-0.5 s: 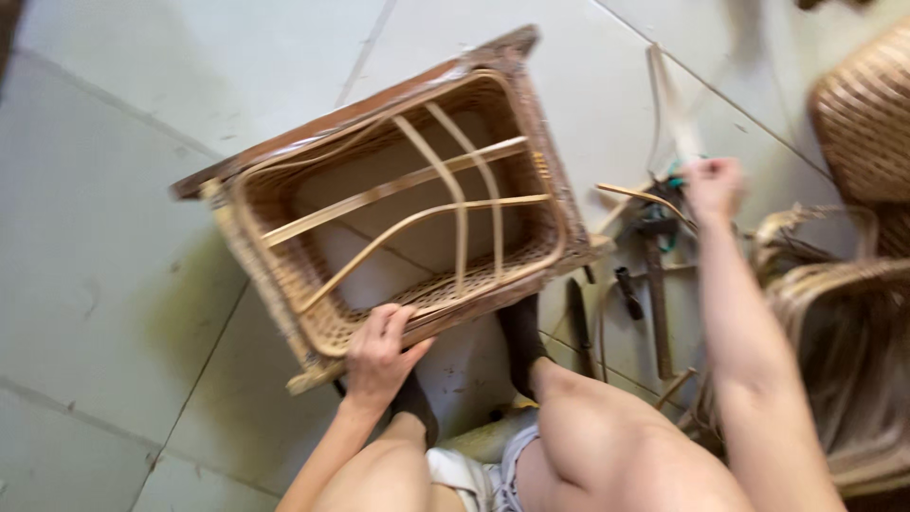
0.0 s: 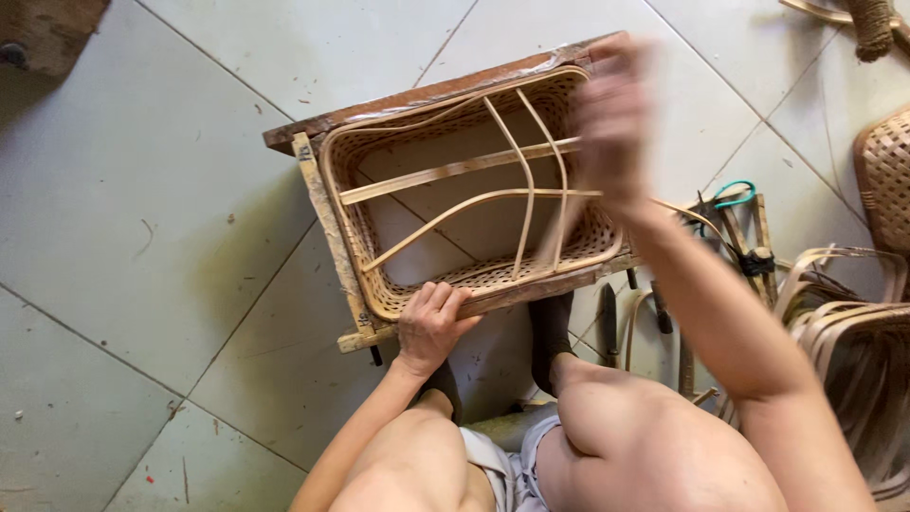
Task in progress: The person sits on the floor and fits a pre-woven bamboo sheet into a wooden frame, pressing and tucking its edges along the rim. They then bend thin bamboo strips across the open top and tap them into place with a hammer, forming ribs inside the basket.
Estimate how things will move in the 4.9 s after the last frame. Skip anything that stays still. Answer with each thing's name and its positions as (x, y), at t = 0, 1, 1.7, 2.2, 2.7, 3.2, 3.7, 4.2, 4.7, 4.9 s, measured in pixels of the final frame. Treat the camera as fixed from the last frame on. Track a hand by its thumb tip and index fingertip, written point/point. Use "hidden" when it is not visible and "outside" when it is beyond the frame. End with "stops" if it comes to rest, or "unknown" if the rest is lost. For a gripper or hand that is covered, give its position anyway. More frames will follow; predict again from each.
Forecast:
thin bamboo strip: (567, 220) (496, 227) (488, 225) (490, 195) (485, 211) stops
thin bamboo strip: (661, 225) (661, 225) (661, 225) (661, 225) (653, 235) (646, 242) (557, 208) (457, 224) (472, 224) (470, 224)
left hand: (477, 317)/(466, 291) (475, 261)/(450, 237) (424, 119)/(420, 114) (393, 140)/(387, 126) (389, 134)/(379, 129) (377, 142)/(381, 130) (395, 130)/(391, 119) (405, 122)/(401, 113) stops
right hand: (610, 74)/(596, 78) (469, 121)/(474, 129) (457, 149)/(458, 137) (421, 123)/(403, 81) (418, 122)/(405, 78) (644, 212)/(652, 202) (614, 46)/(597, 53) (435, 112)/(433, 116) (438, 144)/(443, 136) (436, 145)/(440, 138)

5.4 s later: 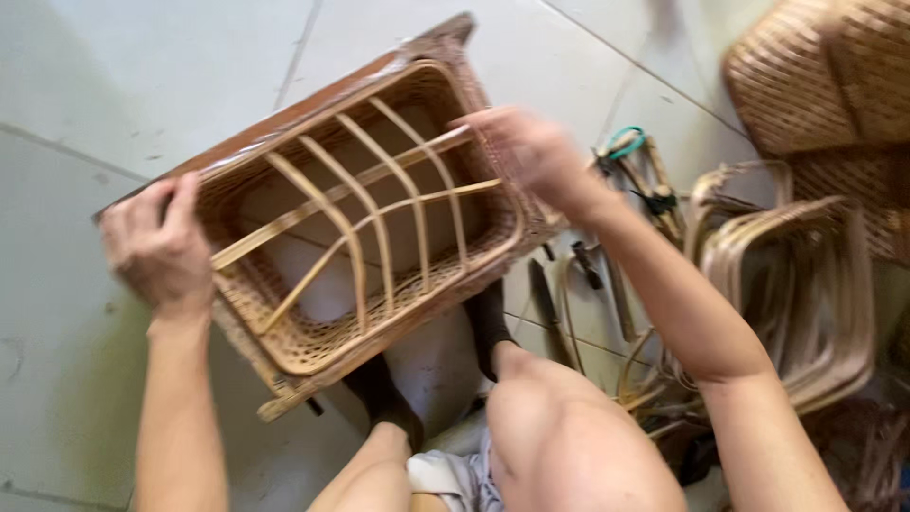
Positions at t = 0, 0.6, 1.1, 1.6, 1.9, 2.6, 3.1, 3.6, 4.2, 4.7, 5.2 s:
claw hammer with wooden handle: (594, 222) (613, 224) (250, 165) (204, 173) (267, 128) (492, 62) (562, 168) (539, 276) (437, 304) (355, 319) (292, 254)
left hand: (178, 203)/(191, 184) (269, 314)/(215, 294) (288, 305)/(252, 275) (293, 301)/(252, 273) (292, 304)/(253, 275) (303, 332)/(271, 305) (303, 340)/(268, 311) (291, 326)/(265, 307) (243, 324)/(271, 298) (237, 324)/(268, 292) (295, 312)/(265, 291)
right hand: (491, 163)/(481, 132) (593, 212)/(602, 196) (337, 192)/(292, 145) (283, 180)/(230, 135) (350, 146)/(302, 100) (518, 96)/(515, 43) (577, 193)/(577, 155) (557, 285)/(547, 247) (474, 304)/(435, 286) (416, 304)/(361, 299) (367, 252)/(308, 225)

